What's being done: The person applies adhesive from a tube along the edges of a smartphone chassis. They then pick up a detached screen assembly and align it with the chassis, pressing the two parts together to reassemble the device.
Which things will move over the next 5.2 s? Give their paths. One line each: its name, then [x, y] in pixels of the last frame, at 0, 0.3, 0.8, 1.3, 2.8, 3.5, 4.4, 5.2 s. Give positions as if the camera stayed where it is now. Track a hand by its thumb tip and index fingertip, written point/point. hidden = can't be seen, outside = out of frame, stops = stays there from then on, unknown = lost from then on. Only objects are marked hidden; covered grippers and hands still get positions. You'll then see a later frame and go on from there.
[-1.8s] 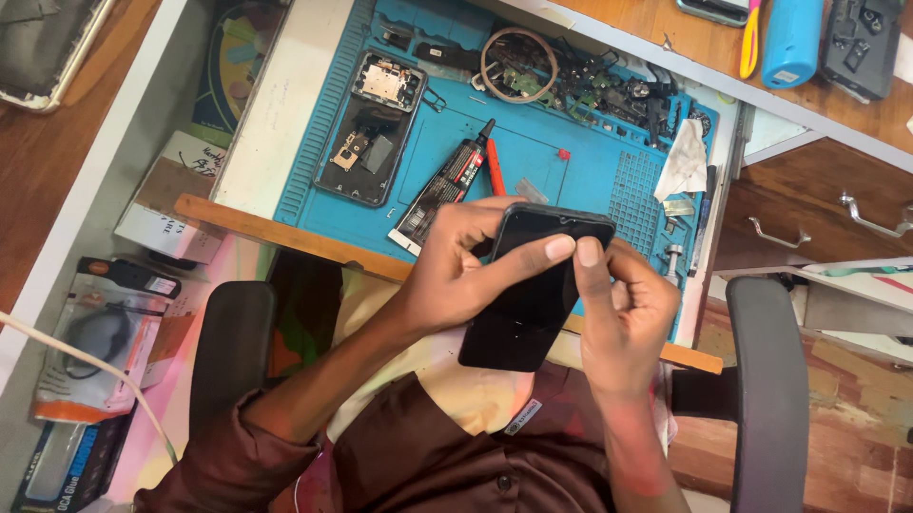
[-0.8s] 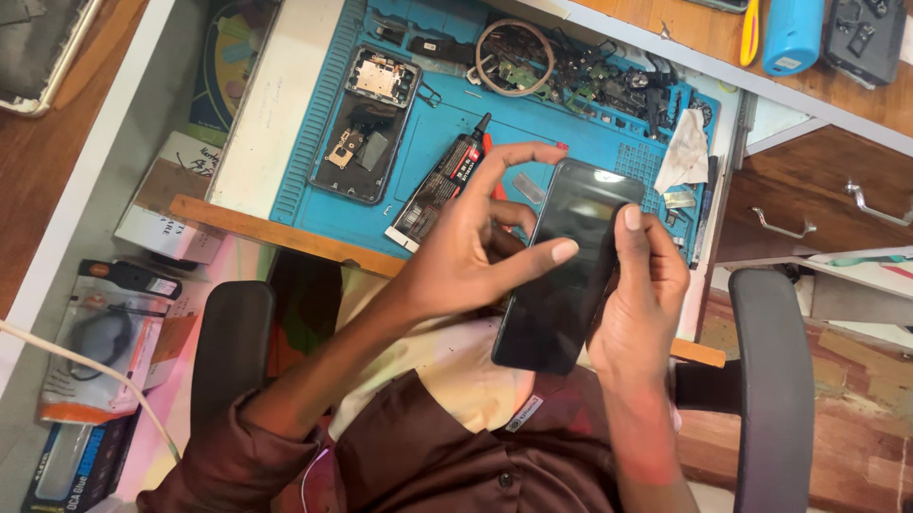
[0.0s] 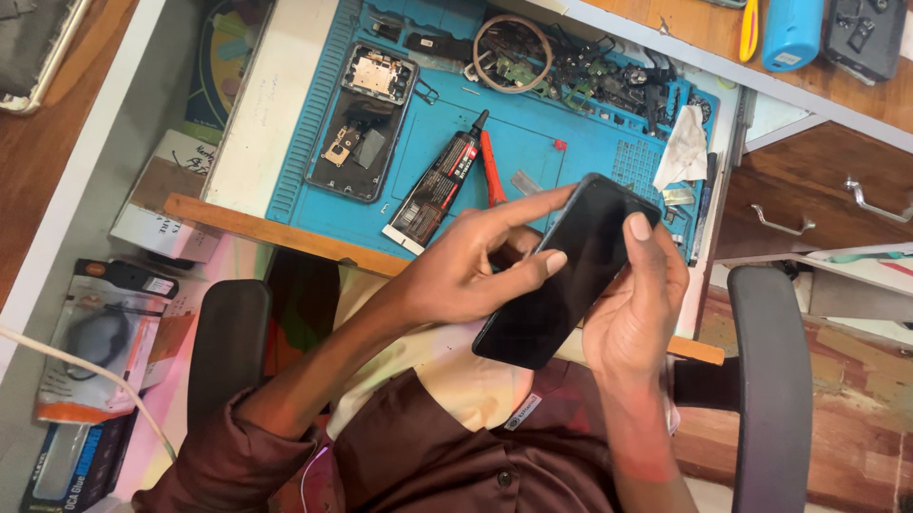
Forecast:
phone screen assembly: [566, 271] [569, 270] [543, 277] [539, 280] [571, 272] [586, 243] [561, 172] [583, 169]
green circuit board: hidden hidden hidden hidden hidden hidden [625, 219] [682, 204]
left hand: [553, 265]/[579, 186] [558, 262]/[585, 184] [550, 228]/[549, 219] [551, 226]/[529, 239] [551, 261]/[527, 247] [541, 224]/[541, 196] [534, 227]/[541, 198] [556, 249]/[553, 170]
right hand: [643, 222]/[623, 211] [642, 226]/[620, 217] [594, 239]/[590, 230] [592, 241]/[581, 237] [610, 227]/[602, 218] [584, 250]/[595, 243] [575, 254]/[600, 234] [594, 238]/[594, 223]

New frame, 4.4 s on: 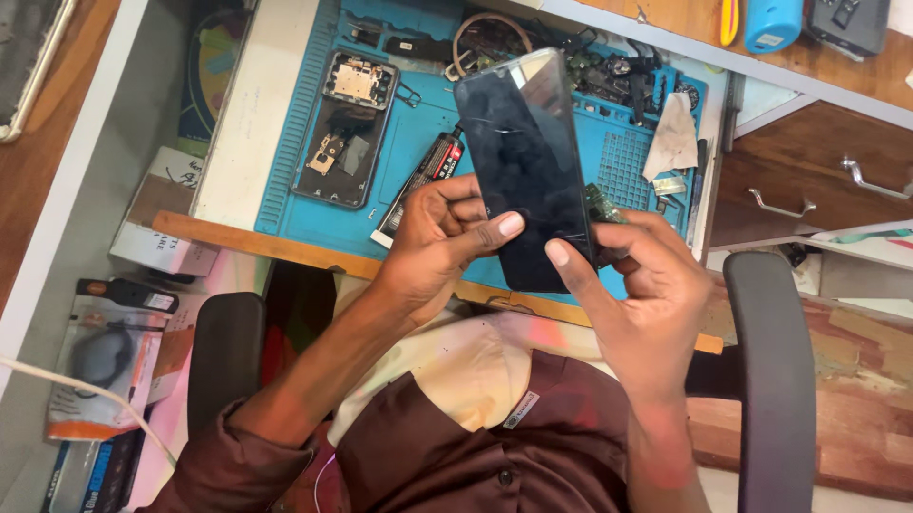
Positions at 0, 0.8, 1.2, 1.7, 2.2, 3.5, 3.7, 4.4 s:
phone screen assembly: [526, 171] [552, 167] [627, 134] [559, 192] [541, 215] [549, 219] stops
green circuit board: [603, 214] [660, 195] [688, 185] hidden hidden [454, 201] [460, 199] [454, 191]
yellow and pink toothbrush: [729, 20] [729, 20] [729, 20] [729, 20] [729, 20] [729, 20] outside outside
blue cylindrical rotary tool: [773, 21] [773, 21] [773, 21] [773, 21] [773, 21] outside outside outside
left hand: [514, 226]/[521, 197] [537, 247]/[531, 168] [445, 157]/[429, 114] [445, 163]/[435, 134] [457, 191]/[451, 163] [391, 151]/[493, 136] [398, 142]/[497, 141] [414, 139]/[499, 129]
right hand: [556, 250]/[580, 229] [576, 234]/[576, 218] [631, 212]/[655, 214] [600, 233]/[608, 218] [587, 275]/[591, 239] [684, 76]/[762, 1] [721, 45]/[773, 41] outside/[875, 29]

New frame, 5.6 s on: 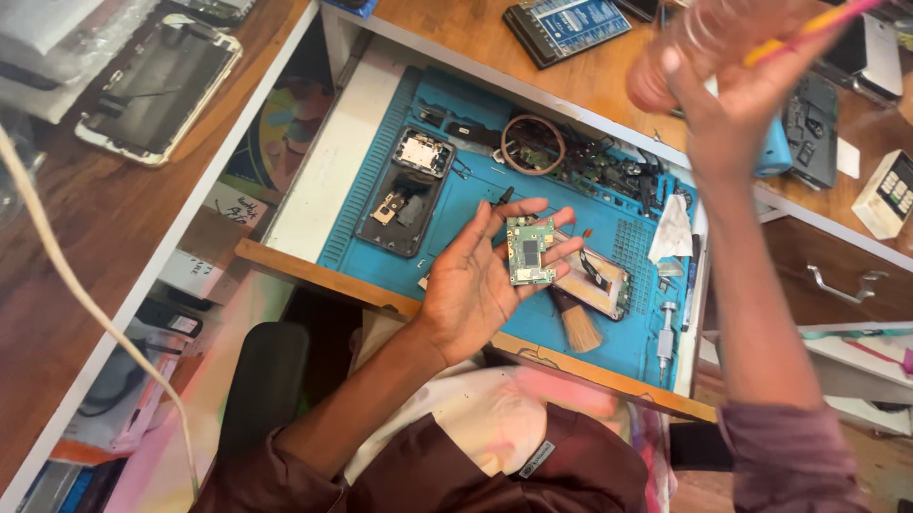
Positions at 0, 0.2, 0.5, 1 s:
yellow and pink toothbrush: [816, 26] [850, 129] [812, 212] [713, 279]
clear pinkish plastic bottle: [702, 43] [728, 124] [685, 177] [687, 173]
right hand: [676, 82]/[833, 12] [687, 152]/[803, 96] [653, 192]/[689, 181] [643, 195]/[695, 217]

